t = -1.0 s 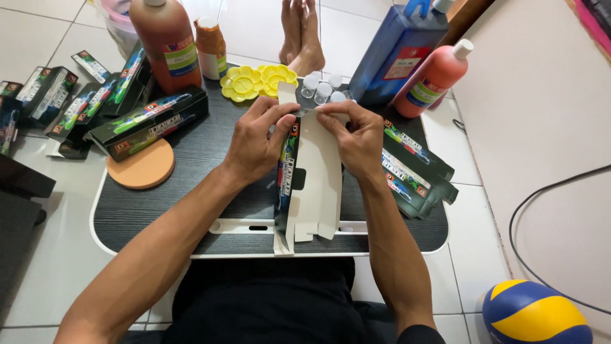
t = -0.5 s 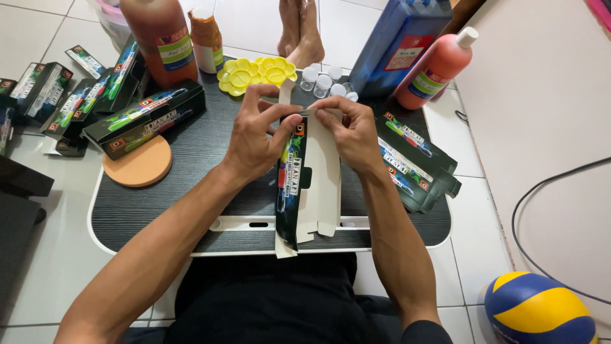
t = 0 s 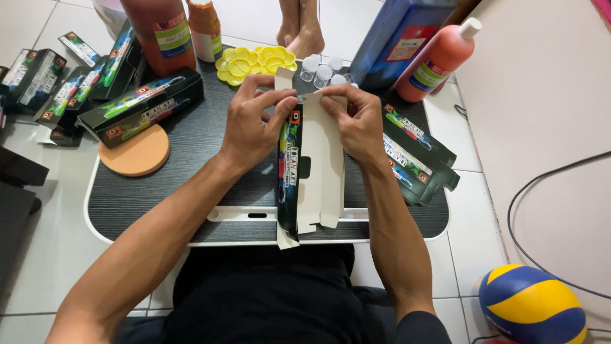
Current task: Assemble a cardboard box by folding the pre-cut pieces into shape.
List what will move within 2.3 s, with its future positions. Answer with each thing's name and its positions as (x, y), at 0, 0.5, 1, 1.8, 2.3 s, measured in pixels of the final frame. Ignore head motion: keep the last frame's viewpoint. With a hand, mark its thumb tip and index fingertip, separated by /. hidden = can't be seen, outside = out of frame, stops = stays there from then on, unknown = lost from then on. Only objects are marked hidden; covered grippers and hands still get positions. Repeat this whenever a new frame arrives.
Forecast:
partly folded black printed cardboard box: (305, 164) (303, 166) (317, 162) (302, 114) (309, 78)
left hand: (294, 98)/(295, 94) (301, 102)/(277, 70) (300, 108)/(299, 94) (270, 82)/(261, 70) (256, 68)/(243, 51)
right hand: (321, 98)/(316, 93) (310, 104)/(300, 98) (324, 88)/(323, 90) (307, 141)/(311, 96) (328, 102)/(373, 53)

